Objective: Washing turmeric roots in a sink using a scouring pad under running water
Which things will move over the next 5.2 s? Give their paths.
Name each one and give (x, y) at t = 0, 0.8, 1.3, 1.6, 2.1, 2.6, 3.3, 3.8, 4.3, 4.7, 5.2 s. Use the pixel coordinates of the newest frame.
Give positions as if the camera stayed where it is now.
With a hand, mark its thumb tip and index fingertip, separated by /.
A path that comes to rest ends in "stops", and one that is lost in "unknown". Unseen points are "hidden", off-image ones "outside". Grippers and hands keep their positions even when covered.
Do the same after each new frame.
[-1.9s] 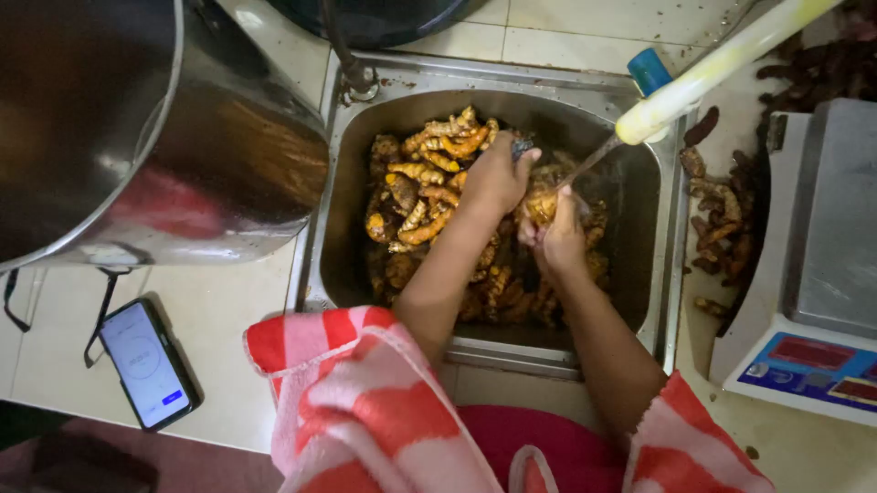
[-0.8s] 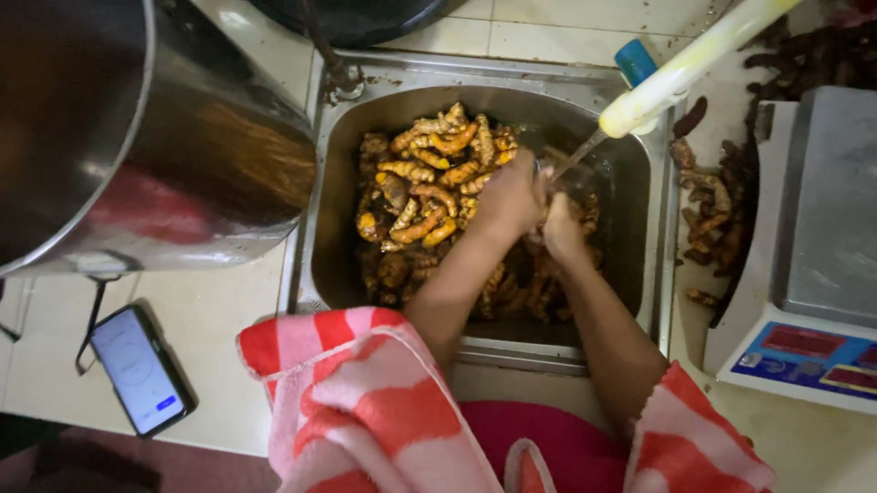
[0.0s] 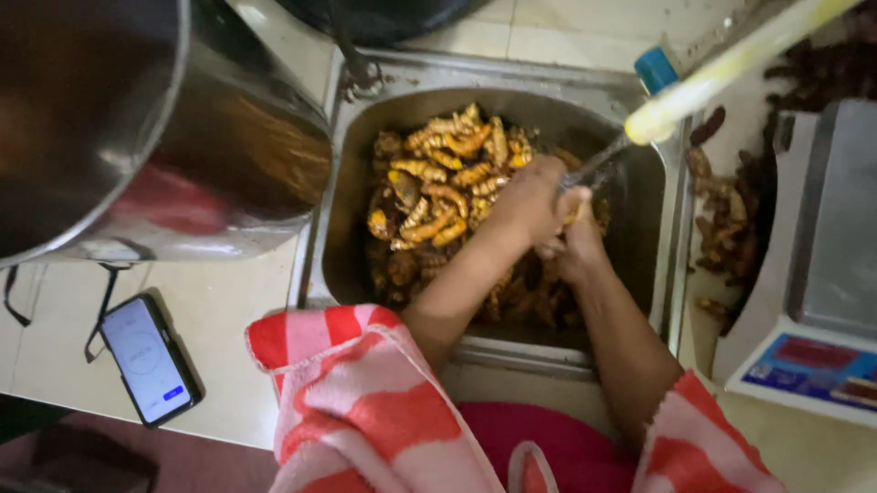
stubby orange turmeric root: (570, 212) hidden hidden (564, 217) (557, 215) (555, 212) (574, 193) (559, 196) (562, 196) (568, 194) (568, 191)
small knife: hidden hidden hidden hidden hidden hidden hidden (541, 212) (544, 210) (547, 205) (548, 196)
left hand: (580, 192)/(565, 174) (590, 212)/(574, 193) (582, 199)/(574, 185) (575, 169)/(560, 172) (558, 163)/(545, 166) (527, 175)/(513, 169) (524, 221)/(505, 216) (536, 227)/(547, 194) (543, 226)/(546, 200) (551, 215)/(551, 196) (555, 198)/(550, 185)
right hand: (582, 185)/(558, 221) (591, 200)/(553, 199) (576, 199)/(576, 192) (579, 191)/(563, 189) (570, 184)/(548, 191) (569, 191)/(549, 197) (579, 204)/(579, 174) (565, 209)/(551, 168) (569, 214)/(559, 167) (580, 205)/(574, 179) (572, 204)/(567, 180)

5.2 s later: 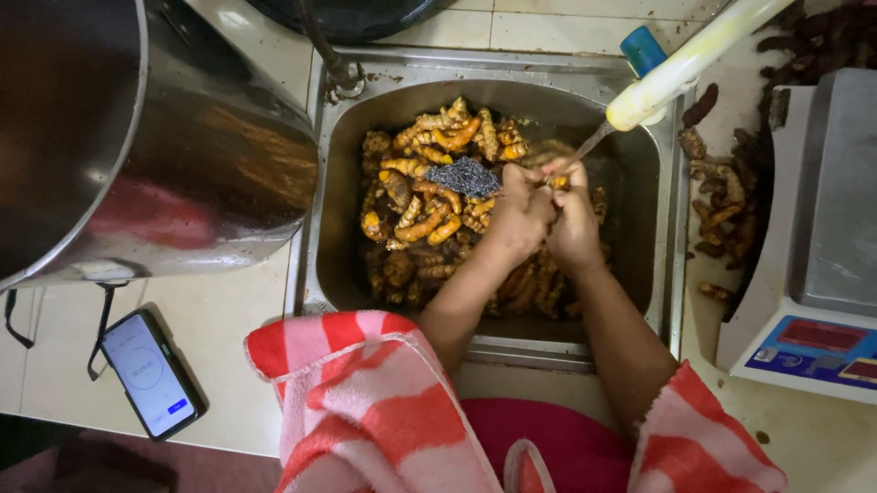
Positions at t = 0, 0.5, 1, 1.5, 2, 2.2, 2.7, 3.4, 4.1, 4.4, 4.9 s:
stubby orange turmeric root: (558, 181) (563, 183) (588, 171) (572, 177) (573, 176) (575, 177) (554, 172) (553, 191) (550, 191) stops
left hand: (546, 188)/(540, 176) (541, 205)/(542, 184) (574, 173)/(576, 163) (556, 193)/(560, 162) (556, 193)/(566, 170) (551, 200)/(562, 177) (523, 172)/(531, 158) (536, 203)/(543, 182) (535, 201)/(544, 189) (535, 201)/(540, 194) (526, 196)/(536, 182)
right hand: (563, 193)/(557, 170) (573, 193)/(567, 169) (588, 184)/(596, 165) (595, 174)/(585, 158) (588, 181)/(578, 158) (587, 183)/(580, 158) (549, 190)/(566, 168) (534, 197)/(544, 166) (525, 205)/(549, 164) (531, 193)/(539, 170) (525, 194)/(538, 172)

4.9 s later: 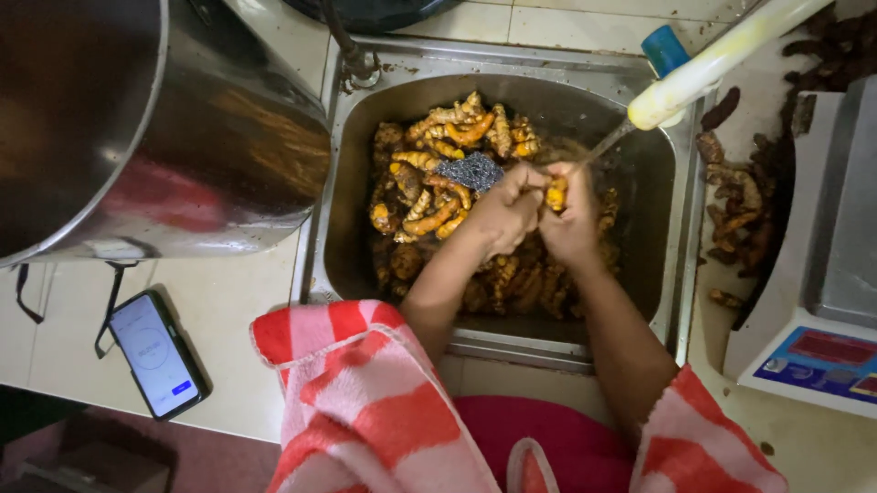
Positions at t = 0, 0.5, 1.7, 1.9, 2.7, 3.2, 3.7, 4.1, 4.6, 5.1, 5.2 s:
stubby orange turmeric root: (556, 194) (560, 190) (563, 189) (568, 185) (578, 196) (574, 199) (566, 209) (573, 206) (572, 209) (550, 185) (549, 184)
left hand: (536, 193)/(547, 180) (544, 188)/(549, 182) (543, 181)/(550, 168) (547, 187)/(557, 170) (538, 206)/(556, 186) (553, 214)/(564, 192) (551, 214)/(563, 199) (551, 211)/(563, 202) (551, 215)/(570, 207) (497, 216)/(494, 215) (496, 209)/(495, 209)
right hand: (535, 192)/(550, 170) (539, 186)/(554, 169) (542, 186)/(558, 158) (546, 185)/(567, 151) (607, 161)/(573, 184) (589, 156)/(567, 172) (581, 173)/(566, 185) (580, 171)/(567, 183) (575, 177)/(563, 190) (567, 172)/(539, 169) (567, 170)/(538, 176)

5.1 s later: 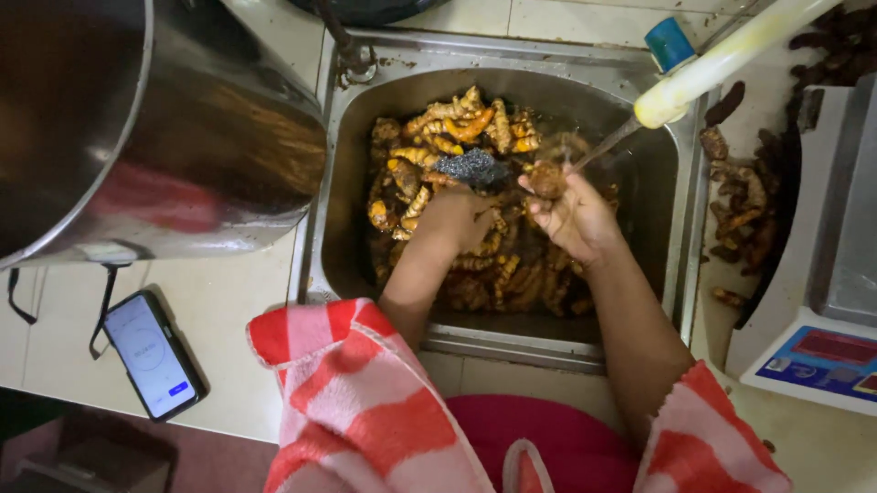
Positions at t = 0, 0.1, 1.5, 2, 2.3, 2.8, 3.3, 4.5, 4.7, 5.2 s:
stubby orange turmeric root: (547, 181) (545, 180) (586, 160) (580, 156) (567, 167) (482, 189) outside hidden hidden hidden
round brown turmeric root: hidden hidden hidden hidden hidden hidden hidden (553, 219) (568, 200) (582, 196)
left hand: (493, 213)/(490, 211) (492, 206)/(491, 205) (599, 136)/(604, 132) (574, 105)/(614, 150) (568, 116)/(613, 168) (492, 215)/(491, 155) (59, 111)/outside (518, 195)/(510, 181) (521, 236)/(521, 217) (464, 239)/(463, 211)
right hand: (564, 167)/(536, 165) (564, 166)/(535, 172) (615, 100)/(619, 89) (641, 59)/(652, 18) (645, 76)/(664, 39) (637, 58)/outside (651, 51)/(651, 24) (582, 200)/(542, 189) (592, 179)/(558, 185) (603, 184)/(574, 170)

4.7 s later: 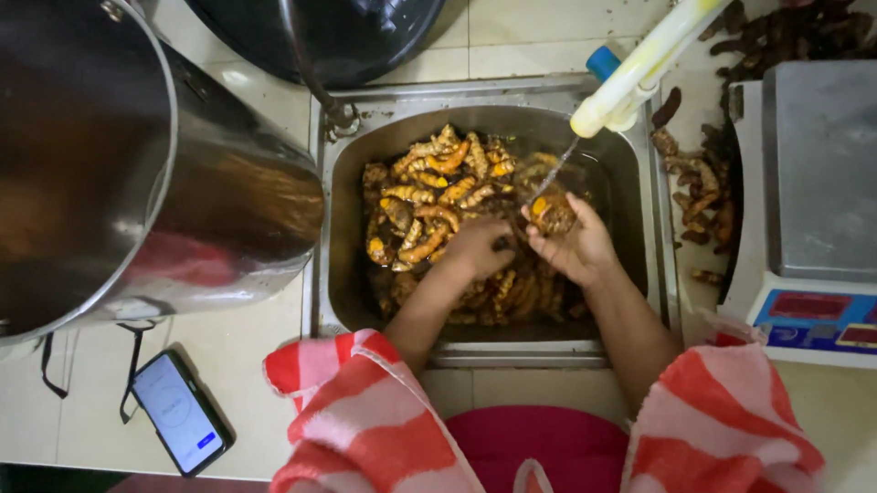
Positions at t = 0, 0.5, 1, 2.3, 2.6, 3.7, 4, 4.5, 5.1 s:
round brown turmeric root: (551, 214) (563, 209) (569, 204) (535, 240) (533, 248) (550, 241) (553, 240) (563, 231) (573, 221)
small knife: hidden hidden hidden (503, 256) (509, 263) (519, 251) (527, 242) (539, 226) (540, 225)
left hand: (515, 253)/(512, 236) (463, 264)/(459, 239) (441, 215)/(441, 206) (488, 281)/(508, 251) (502, 273)/(514, 264) (523, 257)/(527, 260) (525, 257)/(531, 260) (528, 238)/(533, 244) (538, 235)/(538, 233)
right hand: (568, 193)/(539, 202) (579, 195)/(552, 187) (586, 184)/(559, 190) (514, 273)/(520, 219) (508, 282)/(513, 234) (520, 263)/(525, 232) (523, 260)/(528, 225) (530, 235)/(540, 212) (540, 230)/(566, 199)

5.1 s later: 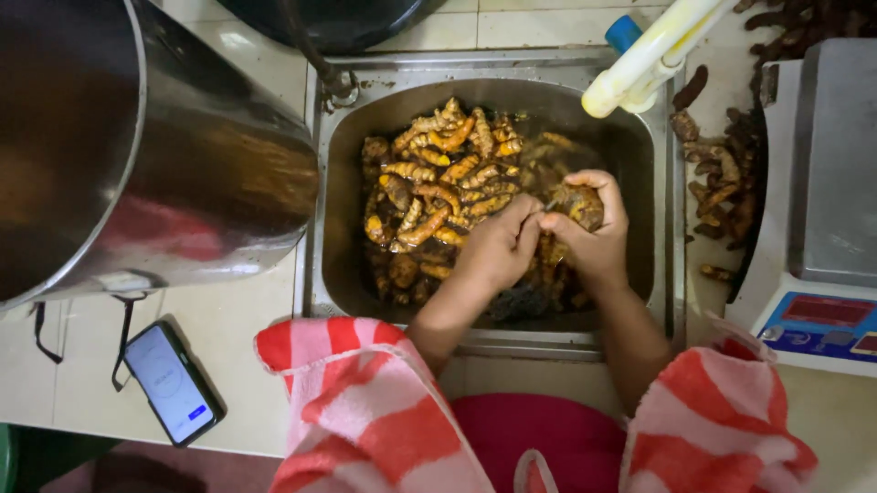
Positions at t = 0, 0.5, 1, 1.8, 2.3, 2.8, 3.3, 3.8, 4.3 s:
round brown turmeric root: (578, 207) (584, 206) (570, 204) (574, 209) (568, 213) (563, 216) (564, 219) (565, 212) hidden
left hand: (540, 220)/(541, 218) (547, 221)/(545, 221) (531, 223)/(547, 225) (537, 224)/(538, 229) (537, 234)/(536, 242) (539, 235)/(537, 241) (544, 236)/(541, 232) (539, 227)/(532, 225) (488, 233)/(477, 206)
right hand: (542, 215)/(573, 183) (546, 204)/(578, 183) (540, 219)/(565, 178) (538, 215)/(564, 185) (535, 222)/(552, 191) (530, 226)/(543, 196) (538, 222)/(546, 196) (536, 216)/(546, 192) (528, 185)/(536, 160)

